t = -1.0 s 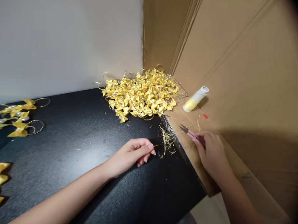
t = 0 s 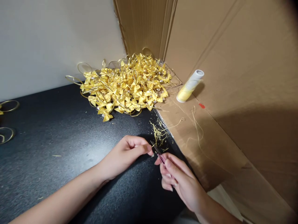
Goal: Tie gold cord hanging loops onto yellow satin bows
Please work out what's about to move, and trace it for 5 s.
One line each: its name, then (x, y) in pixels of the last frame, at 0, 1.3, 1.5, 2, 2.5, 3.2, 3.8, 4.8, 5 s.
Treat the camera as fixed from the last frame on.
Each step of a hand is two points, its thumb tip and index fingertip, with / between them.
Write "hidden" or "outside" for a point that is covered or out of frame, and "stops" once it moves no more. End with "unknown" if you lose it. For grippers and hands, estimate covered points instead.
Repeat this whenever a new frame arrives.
pink thread snips: (162, 159) (195, 136) (193, 138) (189, 143) stops
gold cord threaded on a needle: (153, 146) hidden hidden outside (49, 213) (62, 197) hidden (68, 188) hidden
yellow satin bow: hidden hidden hidden hidden hidden outside (63, 190) (52, 191) (60, 188)
left hand: (151, 148)/(152, 159) (147, 145)/(148, 154) (123, 147)/(128, 155) outside outside outside (49, 192)/(68, 180) (45, 196)/(49, 185) (44, 200)/(62, 182)
right hand: (166, 158)/(158, 166) (192, 142)/(191, 136) (192, 139)/(194, 132) outside (40, 184)/(71, 163) (66, 179)/(88, 178) (66, 186)/(78, 189) (74, 186)/(79, 198) (75, 188)/(71, 197)

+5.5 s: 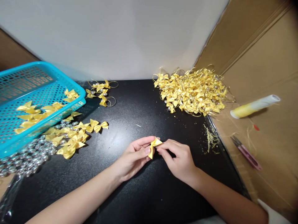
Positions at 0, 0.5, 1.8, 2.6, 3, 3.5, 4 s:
gold cord threaded on a needle: hidden hidden hidden (166, 145) (168, 142) (171, 139) (152, 145)
yellow satin bow: (154, 146) (154, 146) (156, 148) (157, 147) (155, 147) (149, 137) (141, 134)
left hand: (152, 150)/(153, 139) (151, 151)/(152, 139) (157, 154)/(158, 141) (159, 154)/(162, 141) (157, 152)/(161, 140) (148, 142)/(156, 134) (96, 136)/(101, 132)
right hand: (159, 148)/(155, 154) (159, 149)/(155, 155) (163, 145)/(161, 144) (170, 143)/(171, 148) (162, 151)/(162, 148) (207, 139)/(203, 141) (160, 150)/(163, 157)

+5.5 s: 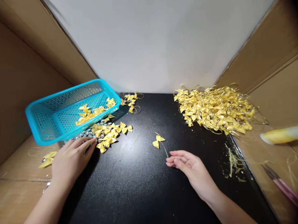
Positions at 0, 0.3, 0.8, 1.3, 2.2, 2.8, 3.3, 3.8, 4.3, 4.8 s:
gold cord threaded on a needle: (165, 149) (166, 150) (169, 158) (170, 159) (164, 146) (167, 151) (153, 145) (161, 147) (165, 153) (163, 147)
yellow satin bow: (158, 141) (158, 141) (158, 141) (158, 141) (158, 141) (158, 141) (161, 162) (159, 136) stops
silver bead: hidden (79, 149) (164, 152) (169, 152) (169, 159) (169, 164) (163, 156) hidden hidden hidden
left hand: (97, 144)/(95, 141) (92, 142)/(90, 141) (164, 150)/(166, 148) (167, 153)/(168, 150) (172, 161)/(173, 163) (168, 159)/(168, 161) (145, 135)/(143, 135) (161, 152)/(160, 157) (172, 180)/(178, 183) (168, 170)/(173, 161)
right hand: (174, 158)/(170, 155) (174, 156)/(173, 159) (172, 159)/(174, 167) (172, 159)/(175, 171) (169, 162)/(171, 171) (169, 166)/(166, 164) (170, 161)/(167, 162) (169, 163)/(168, 154) (172, 169)/(168, 173) (174, 172)/(170, 174)

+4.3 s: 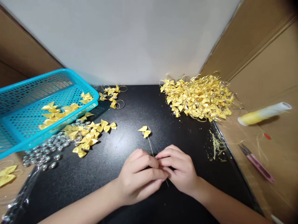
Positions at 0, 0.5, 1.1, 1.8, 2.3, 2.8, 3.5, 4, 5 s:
gold cord threaded on a needle: (151, 148) (149, 142) (168, 142) (168, 137) (167, 144) (158, 161) (161, 142) (166, 143) (171, 143)
yellow satin bow: (145, 131) (145, 131) (148, 140) (144, 144) (147, 144) (146, 140) (140, 141) (146, 144) (152, 144)
silver bead: hidden hidden hidden hidden (144, 143) (143, 141) (137, 140) (143, 142) (149, 141)
left hand: (160, 175)/(166, 177) (155, 165)/(160, 156) (147, 144)/(152, 141) (143, 141)/(144, 138) (149, 147)/(148, 142) (148, 145)/(146, 138) (141, 144)/(139, 136) (147, 148)/(147, 139) (147, 145)/(146, 147)
right hand: (159, 164)/(156, 168) (162, 166)/(158, 170) (190, 142)/(191, 139) (189, 129)/(187, 128) (197, 138)/(195, 141) (173, 183)/(171, 187) (177, 134)/(175, 135) (194, 135)/(194, 137) (197, 137)/(198, 138)

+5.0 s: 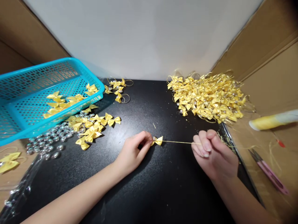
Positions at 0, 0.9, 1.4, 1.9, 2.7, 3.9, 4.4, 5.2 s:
gold cord threaded on a needle: (180, 142) (180, 149) (179, 141) (181, 144) (171, 147) (161, 157) stops
yellow satin bow: (157, 141) (158, 155) (160, 154) (161, 151) (154, 138) (161, 145) stops
silver bead: (154, 139) (156, 158) (157, 157) (160, 145) hidden hidden hidden hidden
left hand: (151, 142)/(151, 144) (157, 153)/(160, 156) (157, 149)/(158, 143) (154, 145)/(161, 150) (155, 142)/(154, 136) (162, 147)/(158, 143) (160, 146)/(155, 145) (157, 148)/(154, 152)
right hand: (211, 138)/(211, 140) (212, 138)/(211, 140) (206, 127)/(204, 126) (225, 137)/(223, 139) (190, 157)/(189, 153) (167, 149)/(170, 159) (167, 148)/(171, 160) (167, 149)/(166, 157)

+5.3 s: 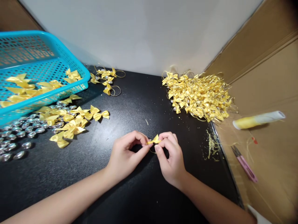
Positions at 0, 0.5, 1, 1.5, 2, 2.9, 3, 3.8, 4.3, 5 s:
gold cord threaded on a needle: (152, 152) (153, 153) (154, 155) (153, 154) (153, 153) (151, 152) (151, 153) (181, 132) (175, 132) (176, 137)
yellow satin bow: (154, 141) (154, 142) (156, 143) (154, 142) (154, 142) (153, 144) (153, 144) (155, 140) (159, 150) (157, 158)
left hand: (149, 145)/(145, 149) (152, 147)/(144, 150) (152, 148)/(144, 153) (150, 146)/(143, 150) (150, 147)/(142, 152) (149, 147)/(137, 154) (148, 148)/(138, 156) (152, 142)/(142, 144) (157, 147)/(154, 149) (160, 164)/(158, 155)
right hand: (160, 146)/(158, 154) (160, 146)/(159, 155) (161, 148)/(160, 157) (160, 148)/(160, 157) (159, 147)/(159, 157) (154, 147)/(157, 147) (155, 146)/(158, 148) (217, 119)/(215, 122) (200, 119)/(199, 119) (197, 119)/(199, 120)

